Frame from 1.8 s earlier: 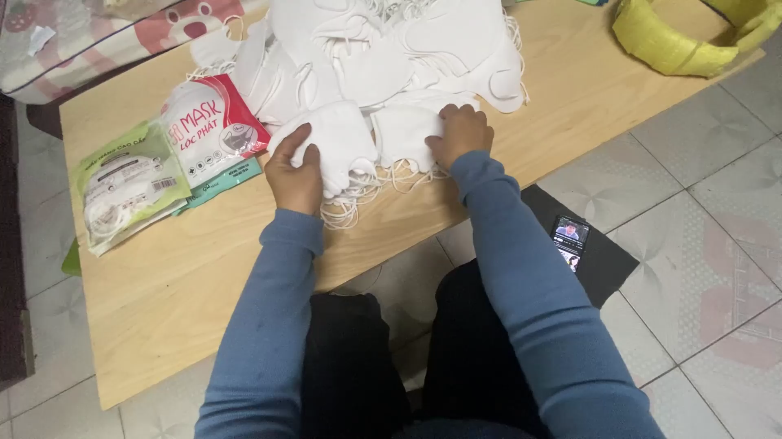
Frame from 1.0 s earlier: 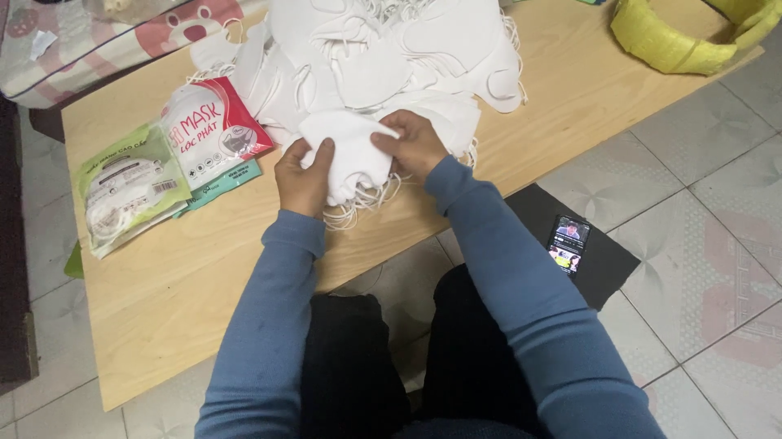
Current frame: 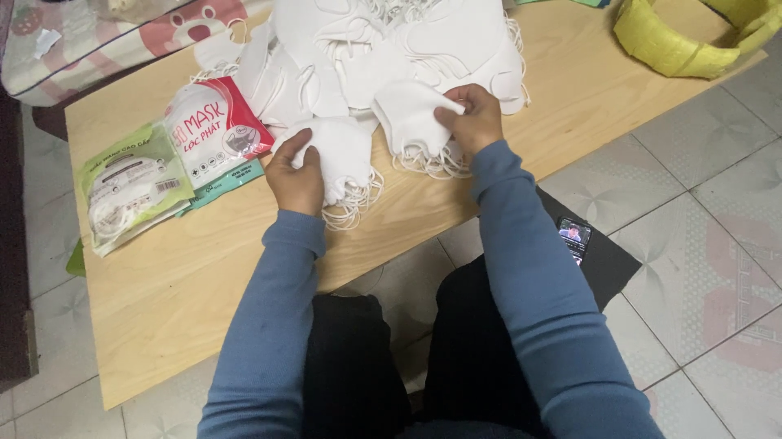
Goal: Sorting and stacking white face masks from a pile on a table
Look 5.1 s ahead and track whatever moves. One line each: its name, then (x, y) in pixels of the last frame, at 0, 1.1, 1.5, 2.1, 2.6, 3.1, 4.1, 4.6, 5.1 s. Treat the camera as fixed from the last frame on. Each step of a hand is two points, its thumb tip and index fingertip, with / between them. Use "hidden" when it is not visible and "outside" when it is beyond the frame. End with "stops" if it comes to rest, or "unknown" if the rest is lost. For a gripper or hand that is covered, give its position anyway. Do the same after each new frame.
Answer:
stack of white face masks: (337, 161) (349, 176) (348, 164) (348, 162) (343, 161) (348, 181) (344, 162) (343, 162) (344, 178)
white face mask: (413, 116) (368, 127) (347, 148) hidden hidden hidden hidden hidden hidden
white face mask: hidden hidden (455, 120) (435, 124) (416, 99) (363, 141) (343, 150) hidden hidden
white face mask: hidden hidden hidden hidden hidden hidden (426, 125) (416, 98) (339, 151)
left hand: (312, 151)/(308, 132) (309, 127)/(328, 137) (327, 146)/(313, 133) (326, 152)/(326, 134) (318, 136)/(320, 136) (315, 129)/(323, 131) (317, 150)/(299, 118) (316, 154)/(323, 140) (323, 145)/(319, 145)
right hand: (436, 110)/(445, 96) (399, 119)/(406, 86) (382, 129)/(395, 100) (471, 116)/(483, 95) (459, 86)/(465, 76) (405, 112)/(408, 103) (449, 120)/(469, 97) (443, 101)/(457, 88) (363, 141)/(376, 124)

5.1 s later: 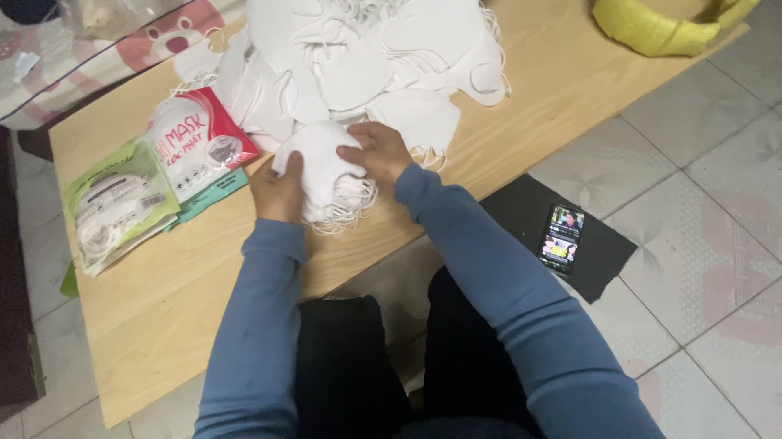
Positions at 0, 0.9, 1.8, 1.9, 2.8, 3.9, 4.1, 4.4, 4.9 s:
stack of white face masks: (325, 183) (317, 159) (312, 160) (317, 160) (327, 162) (323, 175) (317, 162) (325, 159) (322, 157)
white face mask: (415, 118) (402, 118) (408, 97) (381, 104) (325, 152) hidden hidden hidden hidden
white face mask: hidden hidden hidden hidden (394, 121) (321, 145) (315, 150) hidden hidden
white face mask: hidden hidden hidden hidden hidden (412, 112) (412, 112) (401, 118) (399, 78)
left hand: (300, 151)/(296, 151) (289, 149)/(290, 138) (278, 147)/(276, 168) (282, 148)/(284, 160) (294, 152)/(298, 138) (280, 149)/(269, 134) (278, 154)/(255, 128) (282, 153)/(280, 134) (278, 152)/(276, 134)
right hand: (340, 144)/(353, 126) (427, 118)/(446, 106) (438, 68)/(436, 66) (418, 72)/(421, 71) (408, 108)/(411, 100) (351, 129)/(354, 126) (370, 107)/(381, 113) (421, 123)/(448, 93) (416, 92)/(420, 94)

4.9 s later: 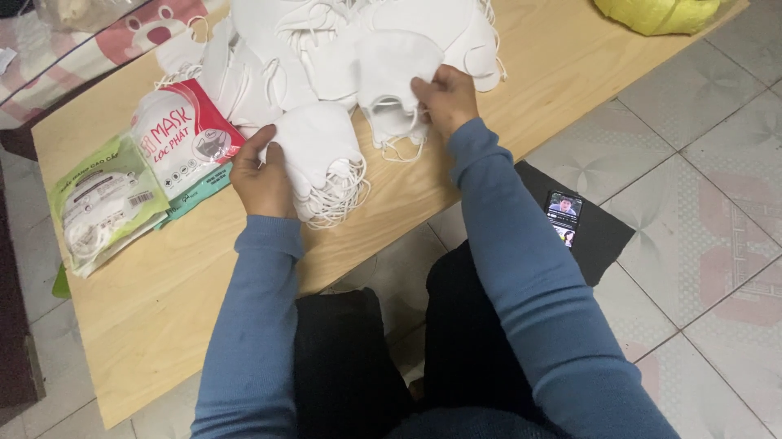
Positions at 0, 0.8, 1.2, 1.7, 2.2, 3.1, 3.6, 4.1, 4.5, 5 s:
stack of white face masks: (319, 150) (320, 145) (320, 149) (310, 159) (315, 145) (318, 149) (261, 132) (237, 131) (266, 133) (314, 153)
small stack of white face masks: hidden hidden hidden hidden hidden hidden (329, 183) (328, 159) (376, 128) (395, 130)
white face mask: (396, 67) (321, 135) hidden hidden hidden hidden hidden hidden hidden hidden
white face mask: hidden (395, 105) (394, 110) (341, 106) (315, 136) hidden hidden hidden hidden hidden
white face mask: hidden hidden hidden hidden (385, 116) (368, 79) hidden hidden hidden hidden
left hand: (274, 146)/(271, 127) (282, 145)/(264, 122) (282, 150)/(272, 131) (265, 124)/(273, 126) (278, 145)/(260, 125) (271, 131)/(275, 130) (227, 140)/(206, 126) (203, 148)/(177, 142) (229, 144)/(204, 131) (276, 144)/(263, 124)
right hand: (413, 81)/(417, 83) (413, 101)/(433, 75) (432, 97)/(430, 94) (378, 78)/(382, 74) (372, 95)/(384, 92) (400, 74)/(408, 65) (327, 122)/(343, 89) (324, 203)/(300, 175) (388, 166)/(359, 133) (408, 134)/(385, 105)

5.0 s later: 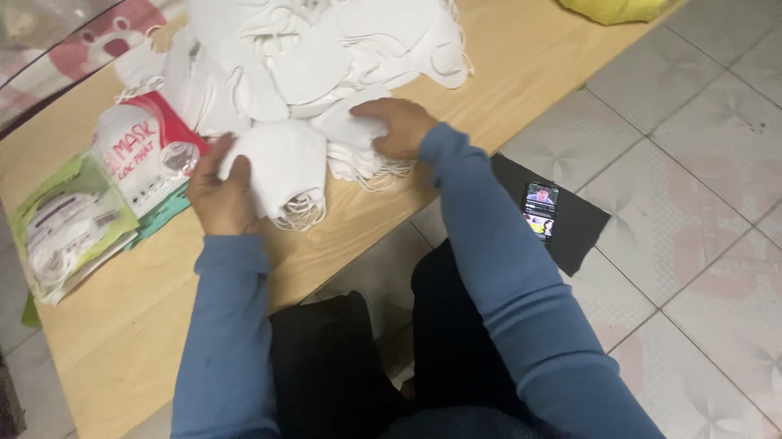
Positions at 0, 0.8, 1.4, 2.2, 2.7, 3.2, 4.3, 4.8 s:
stack of white face masks: (281, 165) (276, 161) (273, 162) (274, 176) (277, 166) (281, 168) (286, 181) (284, 177)
white face mask: (348, 119) (344, 113) (343, 121) (275, 154) (273, 156) hidden hidden hidden
white face mask: hidden hidden hidden (355, 122) (344, 121) (342, 124) (284, 154) (276, 159)
left hand: (239, 158)/(224, 138) (238, 158)/(231, 142) (234, 159)/(228, 144) (243, 139)/(234, 145) (237, 159)/(223, 139) (240, 161)/(234, 145) (255, 135)/(248, 139) (260, 159)/(247, 141)
right hand: (377, 139)/(352, 111) (381, 87)/(371, 84) (354, 153)/(359, 129) (282, 180)/(276, 171) (360, 150)/(358, 132) (367, 128)/(367, 126) (310, 168)/(302, 151) (299, 182)/(287, 171)

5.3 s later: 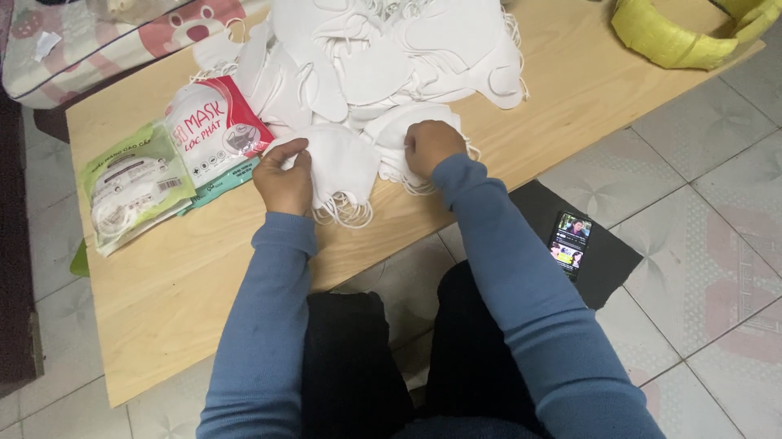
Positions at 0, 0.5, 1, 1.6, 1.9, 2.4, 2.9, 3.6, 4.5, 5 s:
stack of white face masks: (340, 167) (334, 174) (331, 163) (327, 169) (331, 163) (331, 169) (330, 159) (332, 160) (341, 192) (337, 167)
white face mask: (401, 129) (346, 143) (336, 153) hidden hidden hidden hidden hidden hidden hidden
white face mask: hidden (418, 127) (410, 122) (412, 124) (381, 120) (342, 144) (336, 150) hidden hidden hidden
white face mask: hidden hidden hidden hidden (442, 129) (442, 129) (412, 128) (411, 130) (345, 163) (340, 158)
white face mask: hidden hidden hidden hidden hidden hidden hidden hidden (421, 131) (398, 134)
left hand: (305, 153)/(305, 140) (326, 127)/(313, 135) (292, 147)/(287, 149) (292, 152)/(285, 148) (300, 144)/(302, 139) (311, 140)/(305, 135) (292, 142)/(287, 133) (293, 148)/(276, 127) (329, 146)/(327, 139) (298, 154)/(301, 136)
right hand: (410, 146)/(409, 143) (344, 169)/(340, 159) (403, 154)/(404, 140) (410, 146)/(405, 145) (372, 142)/(375, 133) (346, 159)/(342, 152) (409, 156)/(403, 150) (420, 152)/(415, 136) (357, 172)/(352, 160) (413, 161)/(411, 149)

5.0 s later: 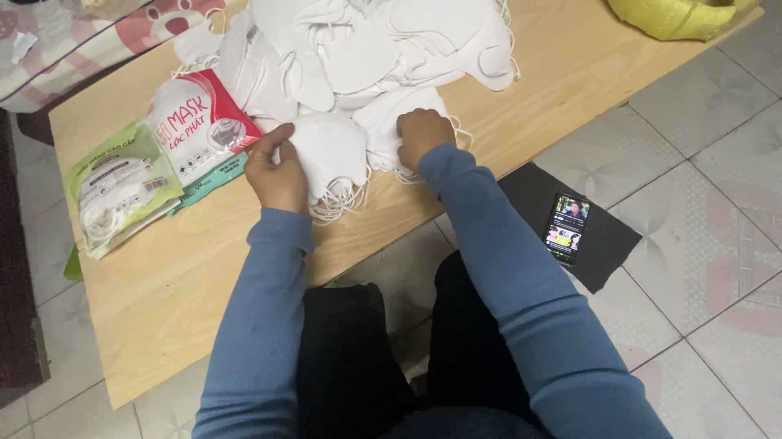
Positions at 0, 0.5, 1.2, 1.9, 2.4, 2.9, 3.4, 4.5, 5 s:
stack of white face masks: (328, 156) (335, 156) (335, 152) (331, 171) (328, 148) (318, 140) (332, 155) (327, 144) (315, 139)
white face mask: (389, 119) (369, 121) (337, 142) hidden hidden hidden hidden hidden hidden
white face mask: hidden hidden (390, 116) (336, 140) (329, 136) hidden hidden hidden hidden
white face mask: hidden hidden hidden (414, 111) (401, 136) (397, 145) (398, 151) (314, 125) (300, 124)
left hand: (287, 145)/(289, 126) (306, 125)/(300, 118) (299, 143)/(296, 122) (313, 115)/(313, 121) (285, 134)/(282, 119) (266, 132)/(262, 118) (302, 133)/(312, 116) (309, 135)/(307, 114) (295, 133)/(295, 115)
right hand: (405, 147)/(403, 135) (379, 126)/(379, 114) (400, 146)/(400, 124) (345, 143)/(346, 131) (372, 130)/(378, 109) (401, 129)/(403, 110) (393, 147)/(391, 132) (419, 89)/(420, 73) (420, 106)/(423, 87)

